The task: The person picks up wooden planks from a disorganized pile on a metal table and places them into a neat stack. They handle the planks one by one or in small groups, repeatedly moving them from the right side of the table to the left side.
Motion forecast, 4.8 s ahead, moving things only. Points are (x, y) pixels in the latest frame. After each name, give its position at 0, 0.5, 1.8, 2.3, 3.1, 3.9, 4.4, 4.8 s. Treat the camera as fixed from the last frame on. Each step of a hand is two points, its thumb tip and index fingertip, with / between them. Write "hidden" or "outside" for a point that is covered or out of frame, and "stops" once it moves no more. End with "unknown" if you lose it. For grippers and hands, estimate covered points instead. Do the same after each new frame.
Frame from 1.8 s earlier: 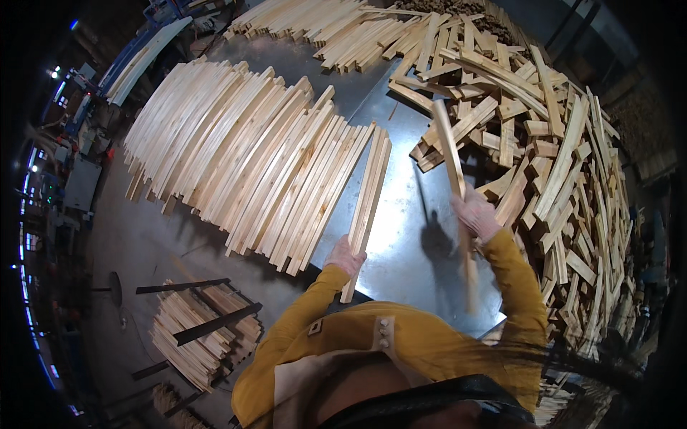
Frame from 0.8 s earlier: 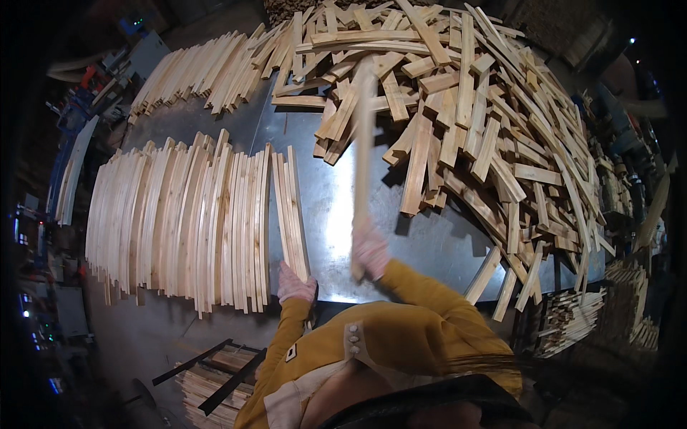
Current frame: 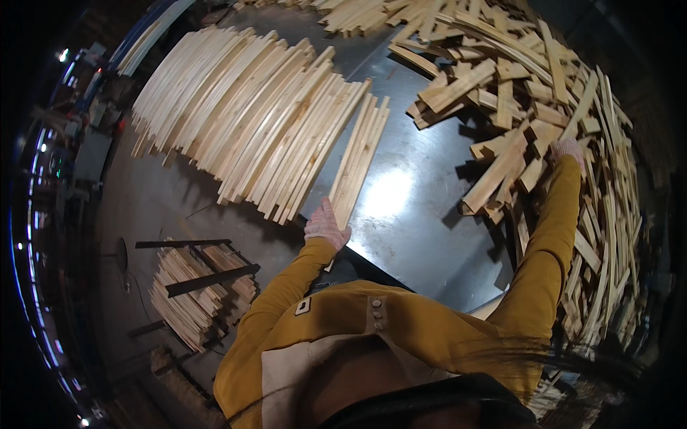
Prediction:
bundle of pale wooden planks: (356, 166) (367, 166) (372, 198) (351, 163) (317, 148) stops
curved wooden plank: (579, 113) (493, 186) (384, 202) hidden hidden hidden hidden hidden
tan wooden plank: (494, 174) (494, 174) (494, 174) (494, 174) (502, 178) (515, 131) (554, 118) (471, 174)
pale curved wooden plank: hidden hidden hidden hidden hidden hidden (569, 153) (520, 195)
left hand: (349, 229)/(324, 199) (348, 227)/(323, 194) (355, 240)/(343, 236) (344, 209)/(313, 172) (269, 150)/(243, 127) (495, 186)/(489, 170) (536, 135)/(530, 127) (448, 217)/(443, 207)
right hand: (561, 152)/(568, 151) (450, 255)/(474, 239) (363, 259)/(388, 240) (381, 252)/(385, 237) (506, 157)/(532, 155) (557, 162)/(574, 179) (541, 142)/(565, 167) (458, 227)/(509, 225)

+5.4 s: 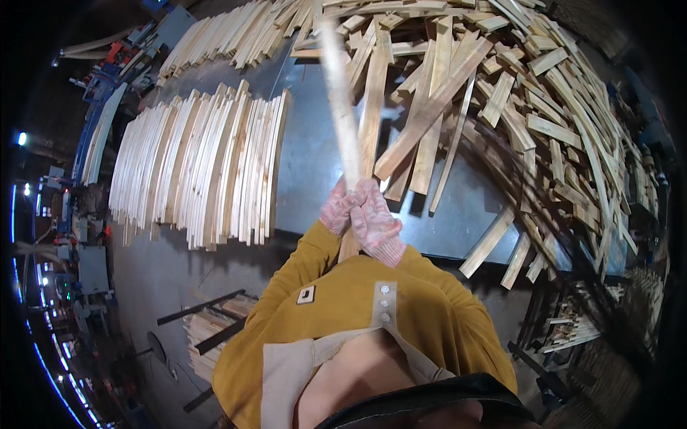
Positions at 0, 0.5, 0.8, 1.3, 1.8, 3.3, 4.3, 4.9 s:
tan wooden plank: (368, 134) (336, 164) (349, 179) hidden hidden hidden hidden hidden
pale curved wooden plank: (342, 118) (312, 145) (319, 167) (314, 164) (305, 159) (307, 178) (305, 184) hidden
brownish wooden plank: (434, 109) (400, 137) (329, 177) (326, 180) (319, 179) hidden hidden hidden
yellowish wooden plank: (434, 113) (434, 113) (434, 113) (338, 178) (336, 176) (322, 181) (315, 178) hidden
curved wooden plank: hidden hidden (399, 137) (399, 137) (374, 155) (357, 161) (357, 152) (360, 163)
left hand: (356, 193)/(356, 175) (333, 193)/(334, 182) (342, 201)/(348, 194) (343, 206)/(332, 195) (340, 191)/(326, 185) (327, 191)/(311, 183) (316, 188)/(320, 192) (337, 212)/(340, 209)
right hand: (361, 209)/(386, 176) (381, 170)/(409, 145) (376, 162)/(409, 141) (338, 233)/(358, 215) (376, 220)/(401, 194) (392, 215)/(405, 198) (373, 216)/(375, 212) (361, 231)/(364, 219)

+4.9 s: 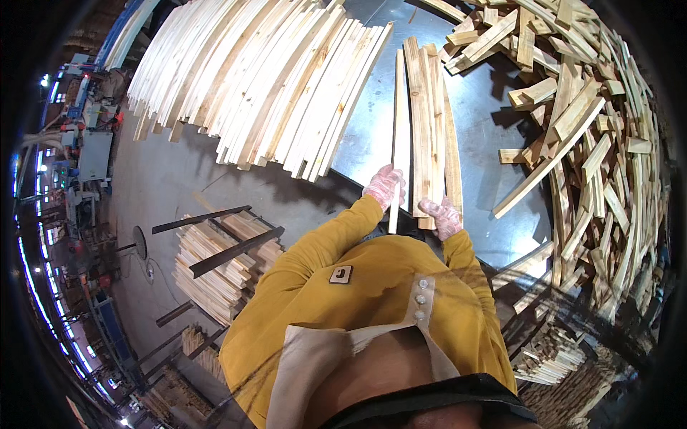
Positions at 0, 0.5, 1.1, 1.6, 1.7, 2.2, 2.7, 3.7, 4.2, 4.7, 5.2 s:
curved wooden plank: (451, 139) (451, 139) (451, 139) (433, 110) (443, 114) (448, 144) stops
small bundle of wooden slats: (423, 131) (433, 121) (383, 130) (384, 131) (382, 138) (389, 131) (341, 90) (337, 95) stops
pale bowed wooden plank: (553, 159) (553, 159) (553, 159) (553, 159) (553, 159) (553, 159) (553, 159) (552, 148) (461, 118) (454, 139) (439, 148)
knotty wooden plank: hidden hidden hidden hidden hidden hidden hidden (572, 102) (575, 103) (476, 135) (454, 146)
wide tan wooden plank: hidden hidden hidden hidden hidden hidden hidden (554, 93) (554, 93) (554, 93) (535, 89)
left hand: (400, 172)/(401, 169) (394, 172)/(396, 169) (382, 178)/(356, 161) (387, 183)/(358, 157) (382, 180)/(368, 161) (391, 161)/(367, 150) (328, 140)/(300, 112) (383, 117)/(377, 90) (462, 165)/(469, 165) (448, 177)/(453, 170) (439, 176)/(443, 173)
right hand: (423, 204)/(425, 191) (417, 212)/(436, 194) (425, 185)/(442, 180) (434, 175)/(453, 154) (440, 177)/(461, 159) (394, 185)/(397, 169) (421, 191)/(424, 179) (532, 170)/(548, 165) (555, 112)/(551, 110) (443, 216)/(441, 207) (522, 113)/(514, 113)

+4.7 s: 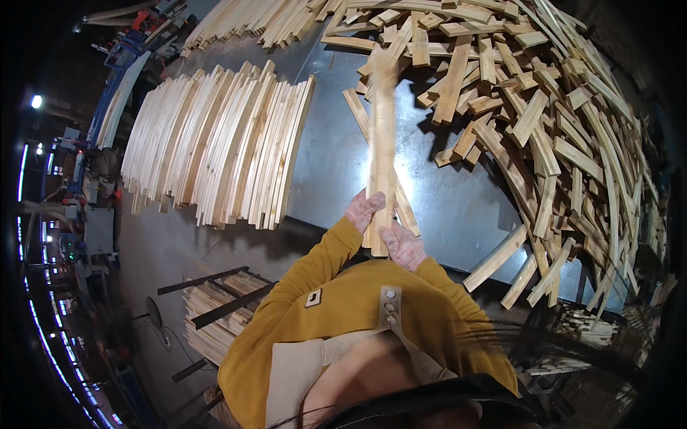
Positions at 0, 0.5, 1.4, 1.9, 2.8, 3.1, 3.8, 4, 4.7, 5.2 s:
curved wooden plank: (391, 177) (391, 177) (382, 174) (382, 164) stops
pale bowed wooden plank: (374, 161) (360, 173) (335, 165) (326, 166) stops
knotty wooden plank: (383, 150) (363, 166) (373, 165) (357, 185) (440, 223) (484, 275) (567, 339) (559, 355) (584, 341) (584, 340)
wide tan wooden plank: (452, 80) (439, 84) (438, 141) (441, 127) (482, 218) (504, 260) (567, 341) (559, 358) (584, 345) (584, 345)
left hand: (375, 196)/(385, 189) (363, 197)/(375, 194) (345, 200)/(341, 201) (373, 198)/(375, 187) (429, 222)/(449, 231) (495, 305)/(508, 285) (538, 347)/(531, 344) (536, 337)/(534, 325) (551, 327)/(545, 319) (593, 339)/(601, 324)
right hand: (383, 233)/(386, 226) (434, 112)/(431, 116) (400, 242)/(415, 209) (412, 212)/(432, 189) (529, 162)/(531, 142) (552, 221)/(568, 205) (556, 357)/(570, 329) (566, 362)/(565, 351) (589, 341)/(580, 347) (587, 341)/(581, 347)

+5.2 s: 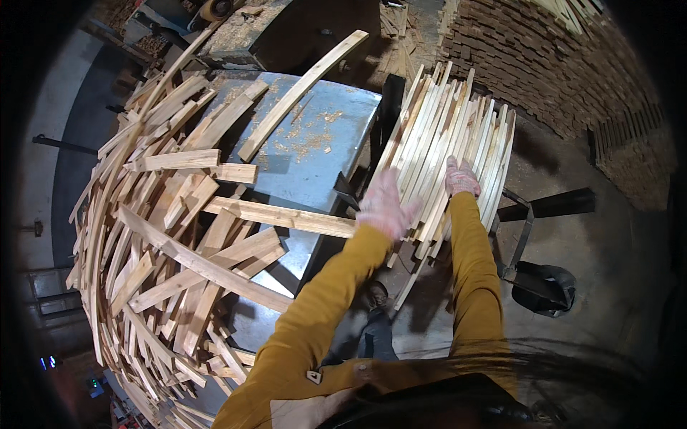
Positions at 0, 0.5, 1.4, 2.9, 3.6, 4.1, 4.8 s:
curved wooden plank: (199, 414) (199, 414) (199, 414) (203, 424) outside outside outside
pale bowed wooden plank: outside outside outside outside outside (204, 428) (194, 397)
narrow wooden plank: hidden hidden (272, 194) (202, 399) (182, 424) (182, 424) (200, 401)
left hand: (414, 203)/(389, 174) (406, 196)/(372, 180) (321, 357)/(317, 338) (223, 426)/(225, 422) outside outside outside
right hand: (452, 157)/(466, 161) (453, 184)/(454, 170) (314, 217)/(311, 177) (212, 403)/(207, 391) outside/(187, 426) outside/(212, 427) (223, 401)/(208, 392)

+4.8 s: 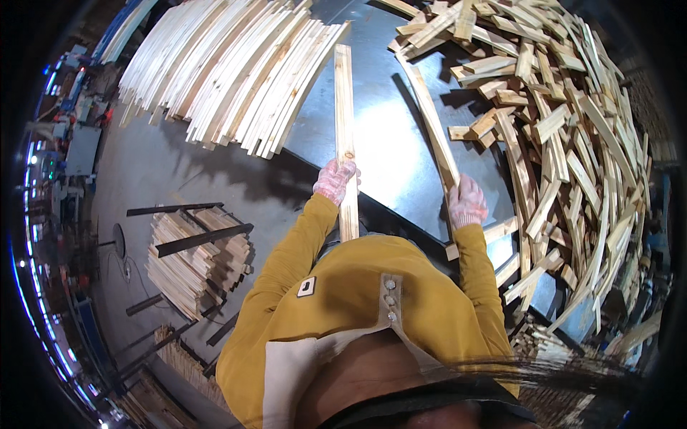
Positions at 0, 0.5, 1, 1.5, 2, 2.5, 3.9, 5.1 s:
curved wooden plank: (346, 139) (334, 154) (170, 227) (174, 261) (179, 253) hidden hidden hidden
pale bowed wooden plank: (432, 123) (399, 148) (385, 136) (380, 90) (381, 140) (349, 189) (372, 154) (373, 149)
narrow wooden plank: (440, 145) (419, 128) (404, 117) (390, 138) (374, 165) (354, 198) (381, 158) (379, 150)
flat tan wooden plank: hidden hidden hidden hidden hidden hidden (365, 189) (387, 156)
yellowish wooden plank: hidden hidden hidden hidden hidden hidden (465, 181) (462, 121)
left hand: (355, 164)/(353, 161) (335, 175)/(341, 174) (207, 235)/(199, 236) (191, 264)/(194, 268) (201, 268)/(202, 265) (349, 232)/(355, 220) (371, 195)/(370, 199) (384, 203)/(356, 186)
right hand: (447, 194)/(459, 172) (420, 184)/(400, 182) (397, 188)/(408, 182) (398, 168)/(420, 151) (372, 176)/(397, 169) (431, 251)/(436, 222) (469, 220)/(489, 203) (460, 163)/(475, 150)

